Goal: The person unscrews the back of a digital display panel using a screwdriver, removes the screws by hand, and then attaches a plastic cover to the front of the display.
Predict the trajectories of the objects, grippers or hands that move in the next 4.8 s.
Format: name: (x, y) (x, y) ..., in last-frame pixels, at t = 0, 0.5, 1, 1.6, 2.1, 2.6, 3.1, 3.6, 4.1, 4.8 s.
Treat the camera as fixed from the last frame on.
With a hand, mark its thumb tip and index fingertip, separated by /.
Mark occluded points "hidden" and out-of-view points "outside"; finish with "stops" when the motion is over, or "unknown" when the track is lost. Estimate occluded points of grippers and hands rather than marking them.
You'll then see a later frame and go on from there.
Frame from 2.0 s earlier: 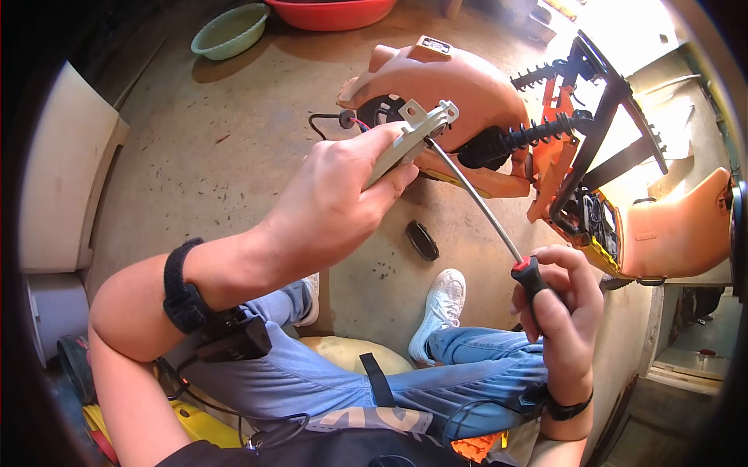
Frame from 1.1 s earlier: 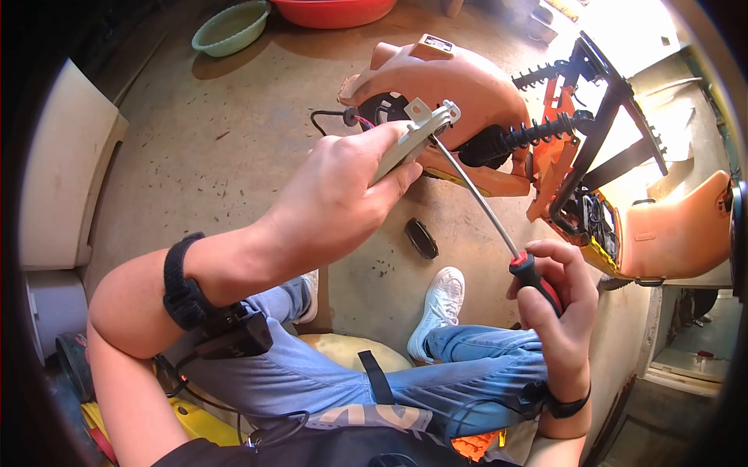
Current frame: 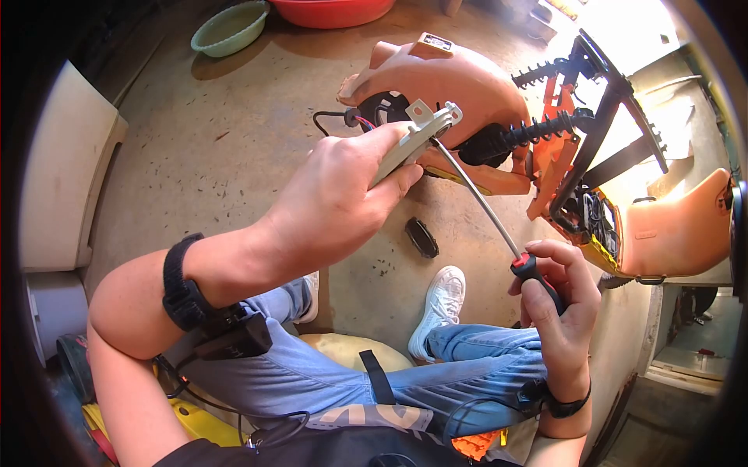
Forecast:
oval digital display panel: (408, 145) (404, 148) (405, 145) (464, 194) (461, 197) (472, 200) (435, 184) (440, 198) (436, 215) (396, 194)
red and black screwdriver: (504, 232) (500, 240) (506, 243) (501, 378) (541, 363) (511, 370) (551, 235) (570, 208) (542, 217) (443, 259)
left hand: (419, 169)/(413, 149) (413, 174)/(409, 160) (418, 175)/(412, 157) (481, 200)/(467, 194) (477, 202)/(467, 189) (485, 216)/(472, 195) (457, 175)/(455, 182) (455, 205)/(464, 185) (459, 236)/(479, 204) (411, 195)/(434, 169)
right hand: (529, 284)/(536, 244) (533, 285)/(522, 254) (543, 284)/(527, 254) (523, 385)/(563, 393) (495, 300)/(520, 258) (539, 402)/(551, 370) (571, 296)/(592, 253) (582, 270)/(588, 238) (561, 272)/(564, 243) (462, 271)/(464, 253)

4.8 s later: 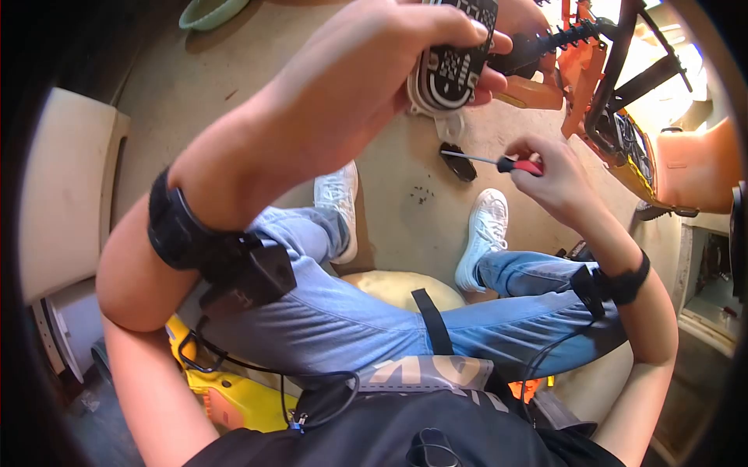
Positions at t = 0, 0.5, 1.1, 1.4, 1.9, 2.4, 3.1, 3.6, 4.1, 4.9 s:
oval digital display panel: (456, 41) (412, 81) (404, 90) (399, 87) (390, 5) outside outside outside outside outside
red and black screwdriver: (497, 162) (460, 152) (451, 159) (457, 137) (602, 80) (615, 92) (607, 98) (638, 118) (625, 119) (626, 122)
small black screw: hidden hidden hidden (422, 151) (486, 6) (490, 6) outside (495, 9) (502, 36) (503, 43)
left hand: (482, 21)/(489, 22) (457, 37)/(468, 48) (437, 52)/(454, 77) (413, 34)/(436, 69) outside outside outside outside (498, 16)/outside (498, 30)/outside
right hand: (520, 173)/(518, 154) (454, 158)/(462, 147) (446, 165)/(452, 155) (463, 134)/(473, 121) (681, 146)/(673, 119) (706, 166)/(687, 134) (695, 163)/(679, 133) (722, 184)/(706, 147) stops

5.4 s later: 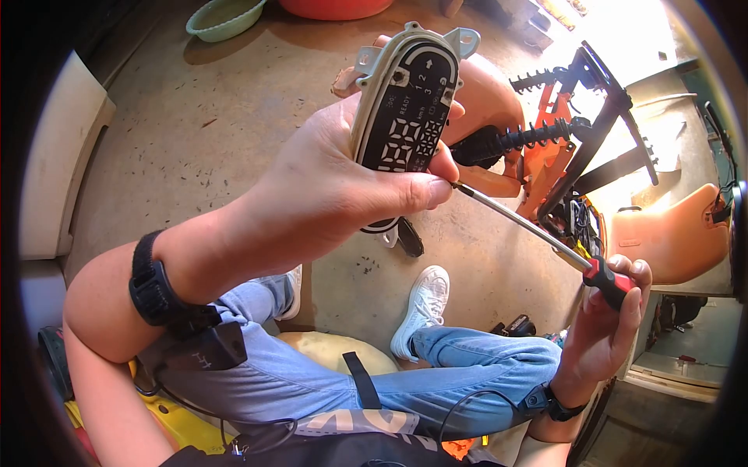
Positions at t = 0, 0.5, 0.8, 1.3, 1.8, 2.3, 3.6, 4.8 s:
oval digital display panel: (406, 126) (408, 132) (401, 128) (400, 153) (417, 143) (433, 150) (421, 151) (423, 164)
red and black screwdriver: (556, 244) (554, 246) (556, 245) (581, 220) (601, 229) (593, 258) (584, 262) (532, 283)
small black screw: (453, 184) (454, 190) (455, 185) (492, 131) (527, 139) (510, 193) (483, 199) (408, 221)
left hand: (445, 198)/(449, 117) (444, 200)/(448, 124) (443, 197)/(447, 120) (427, 138)/(442, 140) (433, 140)/(455, 128) (459, 158)/(475, 146) (449, 156)/(461, 136) (450, 180)/(456, 162)
right hand: (640, 298)/(635, 263) (639, 293)/(634, 259) (641, 297)/(637, 263) (649, 294)/(642, 266) (652, 308)/(653, 270) (650, 312)/(652, 274) (648, 310)/(648, 275) (612, 342)/(623, 296)

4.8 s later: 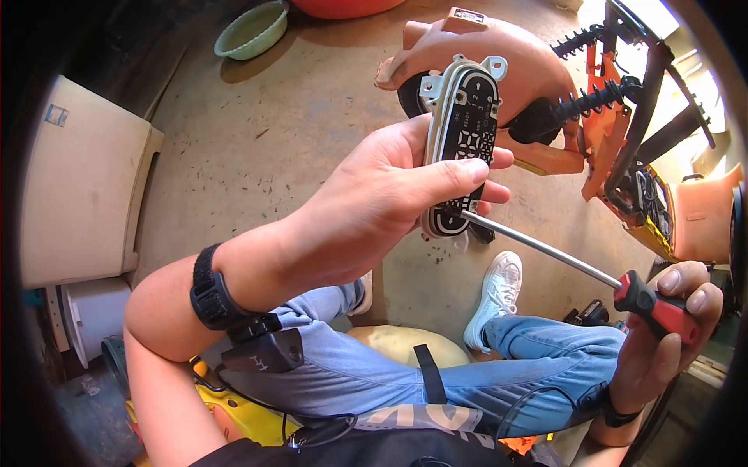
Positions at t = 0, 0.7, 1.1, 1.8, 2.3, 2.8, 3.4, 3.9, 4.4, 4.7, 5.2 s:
oval digital display panel: (462, 148) (448, 156) (437, 156) (435, 155) (433, 157) (427, 158) (426, 155) (430, 154) stops
red and black screwdriver: (596, 273) (573, 272) (567, 268) (563, 259) (559, 257) (554, 259) (553, 261) (561, 262) (578, 268) stops
small black screw: (459, 211) (445, 209) (437, 204) (436, 203) (434, 203) (431, 205) (433, 205) hidden hidden hidden hidden
left hand: (491, 163)/(499, 142) (474, 169)/(479, 162) (466, 170)/(468, 158) (463, 168)/(462, 154) (464, 168)/(461, 155) (461, 167)/(457, 156) (459, 165)/(453, 152) (460, 164)/(453, 150) (462, 160)/(459, 150) stops
right hand: (675, 348)/(691, 287) (653, 364)/(696, 261) (633, 361)/(695, 262) (634, 342)/(673, 243) (633, 326)/(671, 239) (626, 336)/(658, 239) (635, 328)/(659, 239) (629, 332)/(655, 247) (630, 343)/(657, 251) (632, 335)/(656, 241) (642, 328)/(657, 242)

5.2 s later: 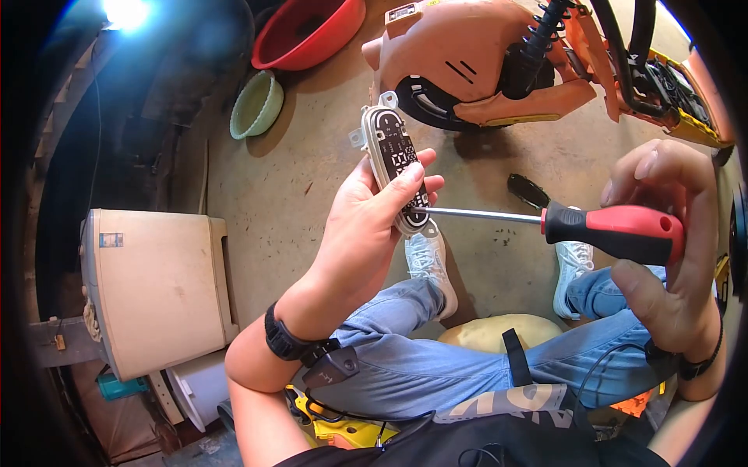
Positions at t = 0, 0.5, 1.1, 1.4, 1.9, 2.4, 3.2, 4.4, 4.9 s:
right hand: (636, 274)/(648, 144) (642, 276)/(655, 132) (640, 267)/(660, 130) (630, 272)/(647, 139) (633, 270)/(647, 152) (636, 271)/(643, 154) (633, 258)/(640, 160) (622, 279)/(636, 187) (588, 297)/(598, 209)

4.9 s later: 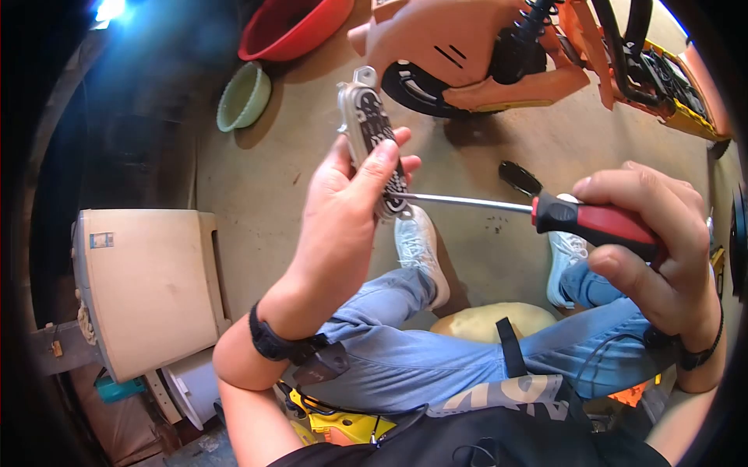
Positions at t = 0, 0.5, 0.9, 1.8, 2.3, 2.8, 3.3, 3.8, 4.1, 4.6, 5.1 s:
oval digital display panel: (374, 147) (374, 150) (369, 176) (380, 199) (380, 210) (363, 231) (333, 205) (372, 176) (378, 183) (373, 186) (362, 174)
red and black screwdriver: (532, 210) (531, 204) (544, 184) (503, 212) (497, 217) (490, 210) (525, 183) (605, 157) (608, 145) (607, 138) (605, 103)
small black screw: hidden hidden hidden hidden (486, 233) (472, 229) (417, 217) (454, 188) (458, 175) (430, 181) (446, 118)
left hand: (388, 143)/(393, 129) (388, 141)/(393, 127) (364, 132)/(379, 116) (365, 163)/(386, 160) (365, 184)/(381, 178) (351, 197)/(373, 196) (333, 200)/(352, 167) (392, 164)/(411, 166) (403, 178)/(422, 167) (404, 186)/(422, 167) (391, 181)/(409, 139)
right hand: (589, 288)/(597, 194) (597, 252)/(597, 183) (593, 209)/(597, 169) (507, 212)/(509, 200) (501, 217)/(504, 203) (497, 209)/(501, 193) (587, 193)/(577, 154) (706, 180)/(671, 117) (711, 163)/(671, 109) (710, 153)/(669, 102) (712, 139)/(669, 84)

